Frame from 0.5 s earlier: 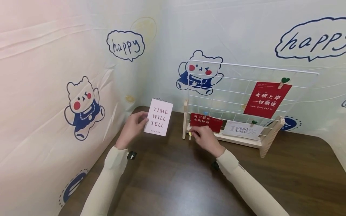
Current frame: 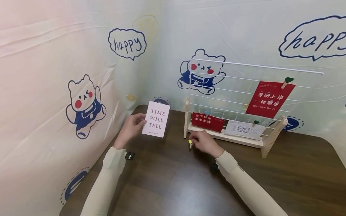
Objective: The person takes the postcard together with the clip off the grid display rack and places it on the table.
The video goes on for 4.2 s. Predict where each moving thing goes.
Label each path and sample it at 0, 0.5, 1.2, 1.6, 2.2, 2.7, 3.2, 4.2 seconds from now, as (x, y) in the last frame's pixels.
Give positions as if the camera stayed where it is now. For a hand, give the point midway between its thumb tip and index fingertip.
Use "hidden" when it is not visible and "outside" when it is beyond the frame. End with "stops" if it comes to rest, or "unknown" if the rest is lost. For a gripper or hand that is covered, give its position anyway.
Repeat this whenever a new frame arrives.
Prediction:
pink TIME WILL TELL postcard: (156, 119) (151, 122) (145, 125) (142, 126) (142, 129) (142, 132) (141, 133) (146, 142)
left hand: (141, 119) (137, 121) (133, 125) (131, 127) (130, 129) (129, 132) (128, 134) (127, 134)

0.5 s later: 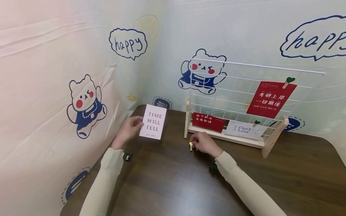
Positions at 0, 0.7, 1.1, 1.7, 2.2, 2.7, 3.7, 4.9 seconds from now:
pink TIME WILL TELL postcard: (153, 122) (147, 125) (144, 127) (144, 129) (143, 132) (143, 133) (149, 141) (149, 141)
left hand: (138, 121) (134, 124) (132, 126) (131, 129) (130, 132) (129, 134) (127, 134) (145, 127)

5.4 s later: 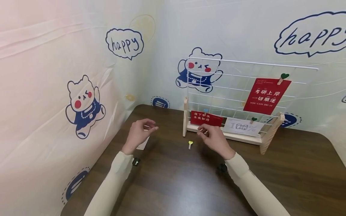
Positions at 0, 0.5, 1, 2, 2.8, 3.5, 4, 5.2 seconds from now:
left hand: (151, 127) (155, 128) (162, 126) (177, 126) (194, 125) (210, 116) (215, 114) (233, 108)
right hand: (192, 133) (198, 127) (205, 120) (221, 109) (235, 102) (243, 96) (249, 92) (268, 80)

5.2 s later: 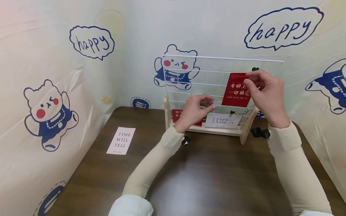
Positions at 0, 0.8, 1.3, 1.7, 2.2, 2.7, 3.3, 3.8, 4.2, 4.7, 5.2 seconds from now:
red YOU CAN DO IT postcard: (238, 90) (238, 90) (238, 90) (238, 90) (238, 90) (241, 89) (241, 89) (240, 89) (239, 90) (236, 89) (225, 94)
green heart clip: (255, 70) (255, 70) (255, 70) (255, 70) (255, 70) (254, 71) (254, 72) (253, 72) (253, 70) (254, 71) (248, 78)
left hand: (211, 104) (218, 98) (221, 96) (222, 93) (223, 92) (224, 91) (224, 90) (223, 90) (223, 90) (219, 90) (209, 93)
right hand: (241, 75) (252, 68) (256, 65) (256, 65) (251, 66) (249, 67) (250, 68) (250, 68) (250, 65) (251, 66) (244, 76)

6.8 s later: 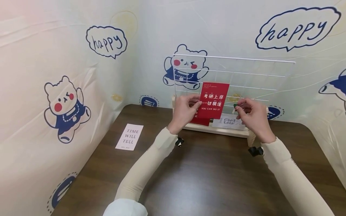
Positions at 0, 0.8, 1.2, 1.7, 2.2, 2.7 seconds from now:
red YOU CAN DO IT postcard: (213, 101) (204, 103) (199, 105) (194, 107) (189, 111) (184, 113)
green heart clip: (235, 107) (221, 118) (215, 122) (209, 125) (205, 129) (199, 134)
left hand: (197, 98) (189, 101) (185, 103) (180, 105) (174, 108) (169, 111)
right hand: (230, 107) (216, 117) (210, 120) (205, 125) (201, 128) (196, 132)

